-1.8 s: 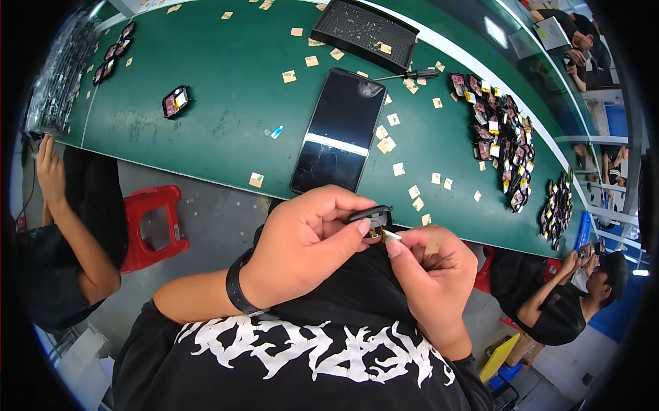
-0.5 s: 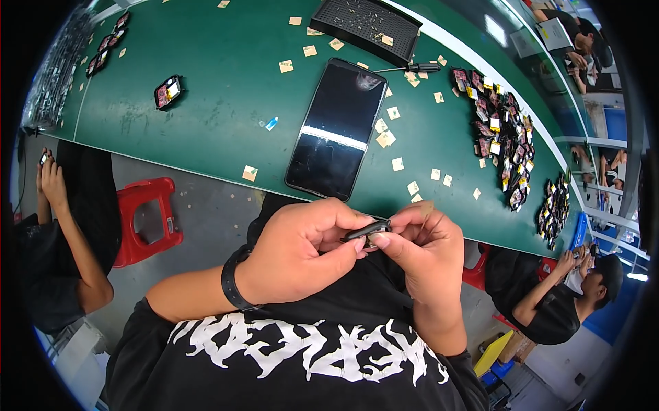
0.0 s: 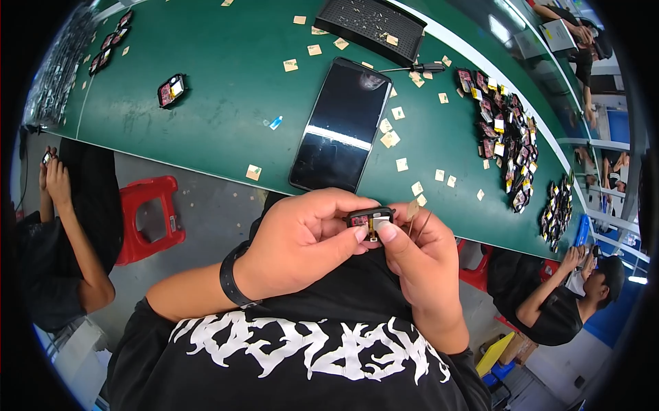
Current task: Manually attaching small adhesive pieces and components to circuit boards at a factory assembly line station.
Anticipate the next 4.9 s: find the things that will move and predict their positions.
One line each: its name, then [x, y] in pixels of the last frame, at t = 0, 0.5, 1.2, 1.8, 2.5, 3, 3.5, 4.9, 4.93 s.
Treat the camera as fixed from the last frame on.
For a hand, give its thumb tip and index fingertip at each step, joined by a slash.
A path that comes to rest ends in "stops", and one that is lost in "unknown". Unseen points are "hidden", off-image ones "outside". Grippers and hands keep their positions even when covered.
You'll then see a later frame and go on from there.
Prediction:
small black casing with circuit board: [371, 221] [364, 225] [361, 225] [360, 223] [361, 247] [358, 252] [353, 253] [349, 245] [346, 240]
metal tweezers: [418, 225] [417, 223] [403, 255] [422, 254] [383, 283] [381, 301] [375, 307] hidden hidden
left hand: [360, 237]/[377, 209] [353, 241]/[367, 212] [358, 247]/[362, 219] [353, 238]/[362, 205] [342, 254]/[378, 227] [342, 260]/[374, 237] [341, 262]/[369, 232] [325, 253]/[352, 216] [324, 249]/[350, 213]
right hand: [384, 229]/[379, 218] [375, 234]/[378, 218] [371, 230]/[383, 217] [384, 238]/[393, 224] [376, 265]/[384, 251] [387, 278]/[376, 259] [365, 275]/[367, 257] [369, 271]/[373, 252] [372, 272]/[375, 252]

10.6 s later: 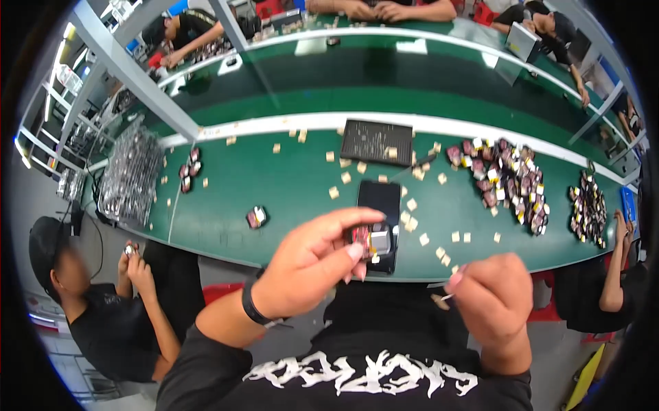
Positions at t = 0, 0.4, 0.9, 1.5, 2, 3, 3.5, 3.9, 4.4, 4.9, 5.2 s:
small black casing with circuit board: [372, 240] [412, 256] [442, 266] [466, 274] [460, 257] [392, 221] [333, 242] [347, 259] [352, 269] [360, 278] [363, 280]
metal tweezers: [444, 291] [432, 303] [417, 318] [417, 349] hidden hidden hidden [404, 295] [378, 293] [375, 304] [372, 306]
left hand: [360, 246]/[378, 217] [402, 299]/[427, 288] [379, 309]/[388, 297] [483, 295]/[489, 290] [459, 254]/[460, 252] [398, 215]/[401, 207] [346, 241]/[351, 219] [333, 248]/[355, 236] [341, 271]/[357, 249] [348, 274]/[362, 258] [350, 278]/[364, 263]
right hand: [456, 285]/[455, 278] [450, 332]/[473, 282] [376, 321]/[377, 279] [384, 334]/[391, 312] [507, 272]/[507, 252] [508, 248]/[511, 241] [472, 281]/[480, 278] [427, 300]/[418, 282] [411, 305]/[393, 281] [405, 309]/[395, 288] [405, 311]/[394, 296]

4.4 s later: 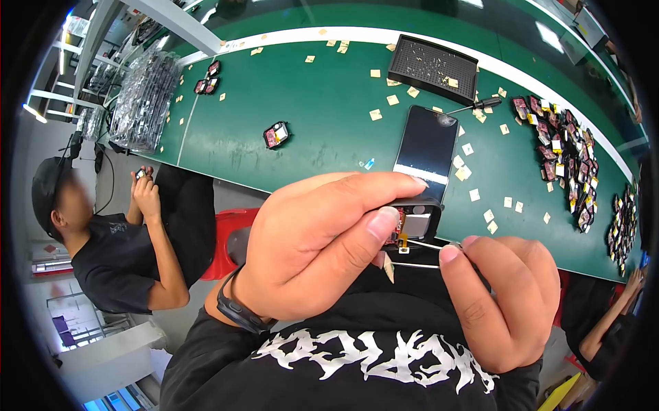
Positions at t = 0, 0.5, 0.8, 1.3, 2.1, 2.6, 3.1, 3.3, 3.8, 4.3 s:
small black casing with circuit board: [413, 223] [415, 238] [415, 240] [284, 150] [239, 142] [221, 139] stops
metal tweezers: [424, 256] [417, 271] [412, 272] [510, 249] [495, 352] [485, 382] [512, 346] [507, 337] [473, 380] [484, 377]
black mesh pouch: hidden hidden hidden hidden [441, 364] [458, 373] [465, 350] [460, 347] [462, 345] [469, 353]
left hand: [386, 220]/[409, 188] [393, 224]/[412, 202] [392, 229]/[413, 208] [284, 159]/[282, 141] [403, 227]/[422, 189] [445, 372]/[497, 350] [432, 349]/[492, 321] [435, 341]/[485, 322] [458, 322]/[483, 303] [442, 342]/[492, 323]
right hand: [459, 279]/[452, 246] [451, 284]/[453, 257] [451, 285]/[448, 267] [520, 258]/[522, 247] [475, 356]/[464, 361] [493, 372]/[480, 377] [510, 339]/[501, 346] [501, 333]/[494, 339] [470, 386]/[472, 357] [486, 383]/[487, 349]

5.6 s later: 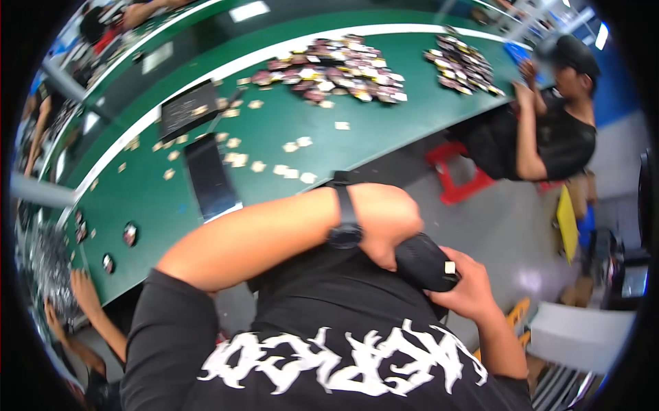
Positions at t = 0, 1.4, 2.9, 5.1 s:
metal tweezers: hidden [437, 281] hidden [422, 257]
black mesh pouch: [424, 262] [393, 250] [400, 266] [378, 240]
left hand: [386, 261]/[395, 234] [364, 268]/[383, 228] [359, 301]/[384, 214] [360, 231]/[356, 222]
right hand: [431, 290]/[440, 250] [425, 287]/[422, 249] [433, 297]/[454, 241] [406, 286]/[406, 221]

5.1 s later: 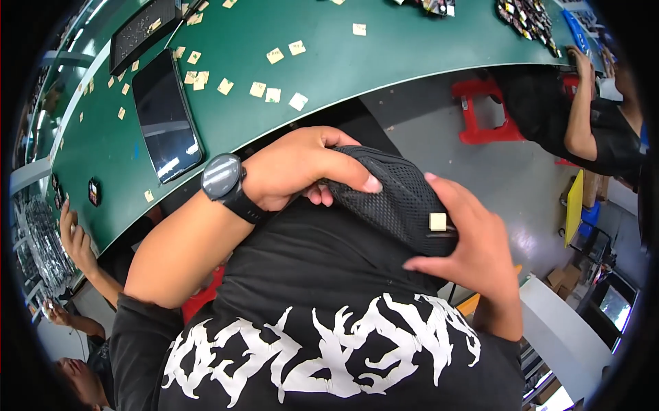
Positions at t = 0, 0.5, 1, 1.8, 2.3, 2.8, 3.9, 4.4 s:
metal tweezers: [445, 232] [476, 172] [475, 210] [466, 277] hidden hidden [499, 319] [490, 380]
black mesh pouch: [391, 198] [403, 175] [416, 167] [404, 194] [404, 210] [395, 244] [371, 312] [364, 341]
left hand: [368, 187]/[363, 166] [369, 201]/[377, 137] [382, 146]/[385, 141] [375, 243]/[353, 198] [381, 218]/[374, 200] [330, 278]/[365, 203] [274, 283]/[324, 254] [298, 319]/[312, 300]
right hand: [417, 262]/[433, 179] [446, 220]/[430, 165] [445, 190]/[411, 152] [439, 255]/[456, 209] [468, 270]/[470, 215] [503, 261]/[461, 206] [460, 381]/[464, 302] [445, 392]/[468, 338]

